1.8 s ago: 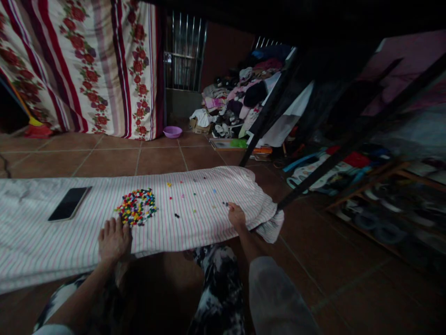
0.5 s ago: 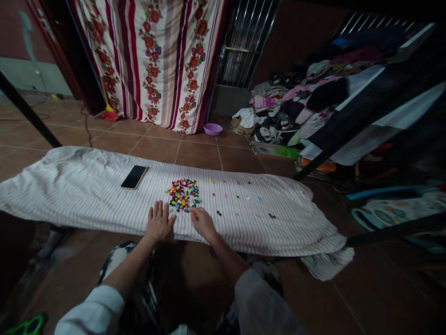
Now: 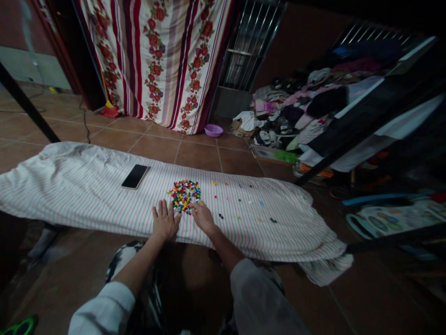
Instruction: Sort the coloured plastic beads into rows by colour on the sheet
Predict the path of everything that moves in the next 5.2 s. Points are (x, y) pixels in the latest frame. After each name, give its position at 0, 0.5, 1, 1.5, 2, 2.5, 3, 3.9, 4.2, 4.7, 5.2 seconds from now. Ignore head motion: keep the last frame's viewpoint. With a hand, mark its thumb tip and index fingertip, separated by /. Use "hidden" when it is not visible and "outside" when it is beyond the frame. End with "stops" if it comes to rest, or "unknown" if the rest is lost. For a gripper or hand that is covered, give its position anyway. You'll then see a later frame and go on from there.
black bead: hidden hidden hidden hidden hidden (180, 200) (219, 207) (219, 216) (218, 216) (218, 216) hidden
right hand: (194, 210)/(190, 207) (193, 212)/(190, 208) (193, 211)/(190, 208) (178, 203)/(175, 203) (176, 202)/(173, 201) (182, 201)/(179, 199) (221, 211)/(217, 207) (219, 219)/(215, 214) (219, 218)/(216, 215) (219, 218)/(216, 214) (220, 213)/(216, 210)

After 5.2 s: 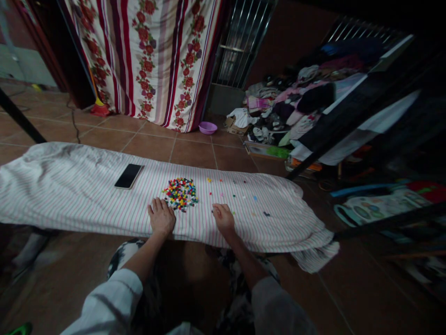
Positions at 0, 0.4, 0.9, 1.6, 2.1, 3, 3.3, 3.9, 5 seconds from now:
dark blue bead: hidden hidden hidden hidden hidden (192, 200) (196, 199) (214, 201) (256, 207)
right hand: (215, 209)/(212, 206) (203, 204)/(198, 204) (198, 200)/(194, 199) (196, 199)/(194, 198) (195, 199)/(193, 199) (194, 202)/(191, 201) (199, 204)/(195, 199) (216, 206)/(212, 202) (259, 211)/(255, 207)

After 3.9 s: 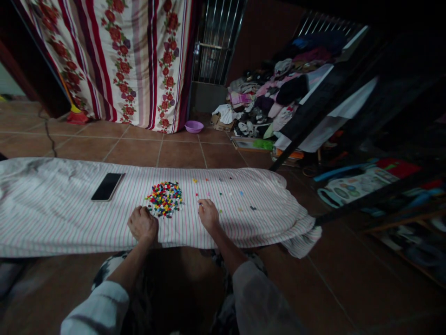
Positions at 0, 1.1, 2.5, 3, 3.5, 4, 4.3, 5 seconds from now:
dark blue bead: (199, 202) (242, 202) (250, 192) stops
right hand: (202, 207)/(198, 203) (244, 206)/(241, 202) (253, 195)/(249, 192) stops

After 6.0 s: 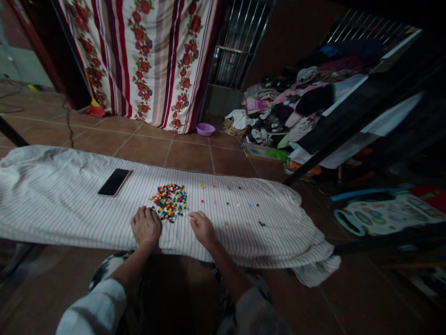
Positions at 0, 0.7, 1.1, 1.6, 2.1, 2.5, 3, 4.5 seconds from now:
dark reddish-brown bead: hidden hidden hidden (185, 215) (189, 214) (190, 216) (215, 199) (244, 187)
right hand: (196, 220)/(190, 215) (183, 217)/(180, 215) (182, 218)/(179, 216) (185, 217)/(181, 215) (187, 217)/(184, 215) (188, 219)/(185, 215) (212, 204)/(209, 201) (245, 191)/(241, 189)

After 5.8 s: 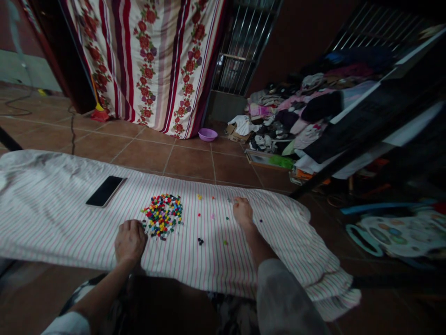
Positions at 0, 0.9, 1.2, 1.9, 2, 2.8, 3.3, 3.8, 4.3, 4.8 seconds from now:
orange bead: hidden hidden (165, 224) (165, 222) (167, 222) (209, 201) (213, 196) stops
right hand: (237, 205)/(233, 199) (168, 228)/(164, 230) (166, 227)/(165, 228) (168, 225)/(166, 224) (170, 225)/(167, 224) (209, 203)/(206, 202) (214, 198)/(212, 196) (216, 198)/(214, 197) (215, 198)/(215, 196) (201, 200)/(197, 201)

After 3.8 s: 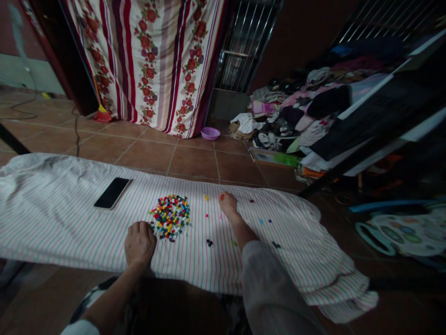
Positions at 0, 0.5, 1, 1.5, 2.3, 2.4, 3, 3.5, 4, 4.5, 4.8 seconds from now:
red bead: hidden hidden hidden hidden hidden (185, 209) (198, 209) (212, 216) (208, 215) stops
left hand: (149, 228)/(149, 229) (148, 228)/(149, 229) (147, 227)/(148, 229) (147, 228)/(147, 230) (147, 228)/(147, 229) (147, 228)/(147, 229) (147, 229)/(148, 229) (138, 236)/(139, 230) (137, 249)/(127, 233) stops
right hand: (222, 198)/(221, 197) (222, 199)/(222, 196) (208, 201)/(204, 201) (188, 210)/(185, 212) (187, 208)/(187, 209) (187, 208)/(187, 209) (200, 212)/(198, 210) (215, 219)/(209, 218) (210, 218)/(207, 213) (208, 218)/(204, 215) (209, 219)/(204, 215)

